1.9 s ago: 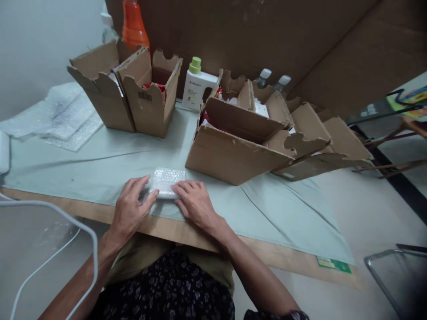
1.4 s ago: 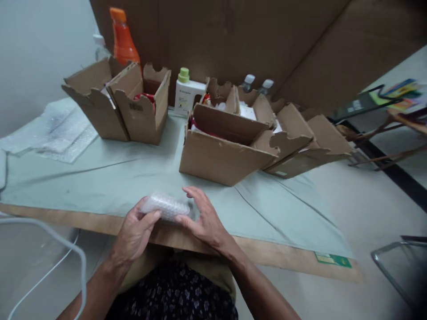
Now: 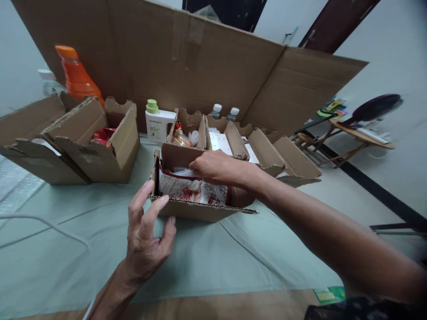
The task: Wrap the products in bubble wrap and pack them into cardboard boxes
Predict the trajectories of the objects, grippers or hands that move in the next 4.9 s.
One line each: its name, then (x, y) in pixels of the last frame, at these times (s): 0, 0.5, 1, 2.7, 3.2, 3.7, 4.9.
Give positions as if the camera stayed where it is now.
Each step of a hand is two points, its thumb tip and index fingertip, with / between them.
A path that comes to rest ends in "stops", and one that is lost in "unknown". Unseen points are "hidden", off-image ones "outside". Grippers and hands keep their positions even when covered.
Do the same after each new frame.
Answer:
bubble wrap roll: (183, 172) (188, 174) (194, 177) (162, 207) (165, 186) (165, 184) (160, 141)
cardboard box with white and maroon pouch: (198, 191) (198, 190) (198, 194) (154, 229) (158, 202) (155, 198) (145, 152)
left hand: (169, 214)/(169, 196) (167, 214)/(168, 197) (155, 218)/(125, 187) (123, 262)/(105, 231) (139, 242)/(126, 209) (120, 221)/(127, 194) (138, 179)/(126, 161)

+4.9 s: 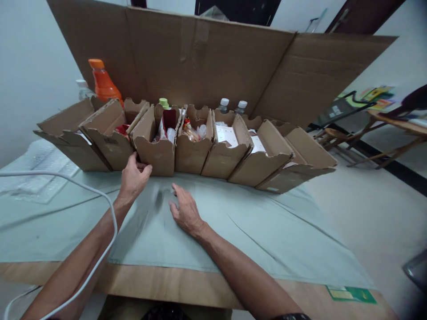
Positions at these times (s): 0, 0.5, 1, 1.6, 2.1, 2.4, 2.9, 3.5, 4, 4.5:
cardboard box with white and maroon pouch: (157, 144) (161, 131) stops
cardboard box with red packets: (117, 136) (117, 136) (112, 135) (138, 212) (164, 202) (188, 176) (196, 170) stops
bubble wrap sheet: hidden hidden hidden hidden hidden hidden hidden (9, 176) outside (34, 212)
left hand: (151, 166)/(142, 152) (139, 201)/(134, 184) (105, 210)/(104, 198) (89, 218)/(82, 204) (133, 221)/(129, 208) (158, 195)/(147, 176) (119, 224)/(123, 213) (123, 232)/(127, 217) (121, 228)/(124, 208) (29, 228)/(75, 208)
right hand: (171, 204)/(169, 184) (173, 202)/(165, 194) (120, 140)/(117, 133) (203, 209)/(195, 206) (193, 237)/(200, 208) (215, 201)/(215, 191) (182, 225)/(176, 225) (22, 191)/(14, 191) outside (62, 226)/(52, 235)

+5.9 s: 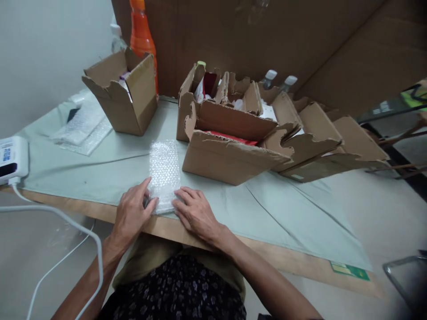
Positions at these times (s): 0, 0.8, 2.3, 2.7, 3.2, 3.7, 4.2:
cardboard box with red packets: (234, 147) (234, 147) (234, 147) (234, 147) (234, 147) (234, 147) (227, 154)
bubble wrap sheet: (164, 176) (166, 180) (163, 184) (157, 197) (176, 198) (236, 210) (275, 116)
left hand: (154, 195)/(152, 179) (158, 208)/(160, 194) (154, 188)/(157, 177) (155, 200)/(145, 184) (174, 198)/(166, 179) (202, 181)/(196, 142) (197, 161)/(207, 157)
right hand: (176, 212)/(171, 204) (176, 207)/(170, 201) (170, 198)/(166, 183) (172, 204)/(168, 193) (217, 200)/(211, 178) (249, 216)/(245, 203) (281, 127)/(286, 107)

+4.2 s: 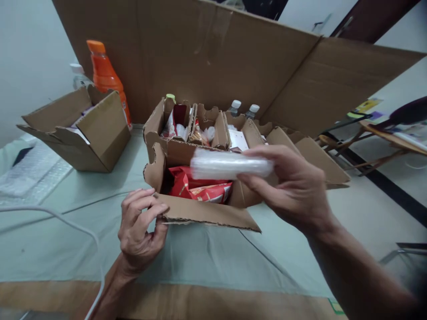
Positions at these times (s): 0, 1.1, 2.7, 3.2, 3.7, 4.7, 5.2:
cardboard box with red packets: (199, 188) (197, 185) (130, 231) (132, 229) (123, 227) (97, 188) (106, 171)
bubble wrap sheet: (230, 165) (168, 187) (77, 244) (77, 240) (68, 254) (96, 217) (106, 192)
left hand: (159, 212)/(167, 211) (157, 212)/(155, 200) unknown
right hand: (240, 173)/(240, 155) (194, 181)/(175, 179) (168, 292)/(184, 239) (167, 282)/(181, 229) (165, 245)/(170, 208) (132, 165)/(131, 149) (144, 175)/(140, 170)

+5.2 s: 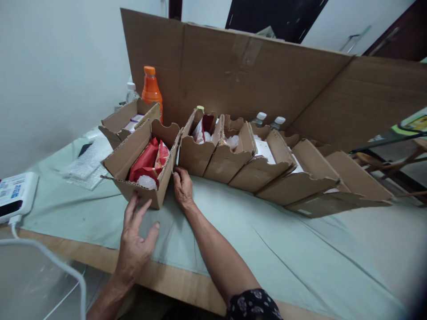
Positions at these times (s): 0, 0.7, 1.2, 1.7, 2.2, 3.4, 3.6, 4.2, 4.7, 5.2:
cardboard box with red packets: (145, 166) (164, 138) stops
cardboard box with white and purple packs: (128, 122) (128, 122) (118, 130) (81, 160) (178, 237) (231, 186) stops
bubble wrap sheet: (85, 162) (85, 162) (85, 162) (85, 162) (85, 162) (95, 155) (96, 154) (99, 168) (201, 248) (212, 247)
left hand: (154, 219)/(152, 200) (167, 190)/(168, 180) (125, 219)/(128, 210) (88, 227)/(68, 211) (134, 263)/(130, 236) (84, 176)/(84, 171) (86, 176)/(85, 175) (121, 186)/(118, 190) (187, 266)/(193, 264) (190, 250)/(199, 243)
right hand: (175, 173)/(171, 169) (179, 172)/(173, 172) (133, 148)/(130, 129) (127, 181)/(122, 188) (251, 272)/(242, 218) (236, 229)/(233, 222) (236, 230)/(233, 223) (220, 243)/(215, 228) (240, 246)/(240, 229) (209, 255)/(201, 237)

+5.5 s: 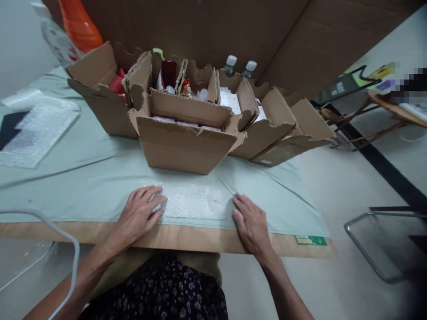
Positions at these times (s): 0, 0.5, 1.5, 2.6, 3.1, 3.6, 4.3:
bubble wrap sheet: (185, 200) (180, 200) (151, 206) (174, 213) (178, 214) (180, 215) (181, 117)
left hand: (160, 207)/(167, 200) (144, 197)/(143, 194) (137, 258)/(141, 215) (172, 224)/(180, 210) (151, 208)/(154, 194) (145, 200)/(143, 190) (142, 105)/(144, 92)
right hand: (230, 207)/(226, 196) (213, 199)/(213, 198) (173, 228)/(159, 216) (220, 213)/(214, 195) (219, 228)/(213, 215) (217, 220)/(215, 217) (224, 118)/(221, 118)

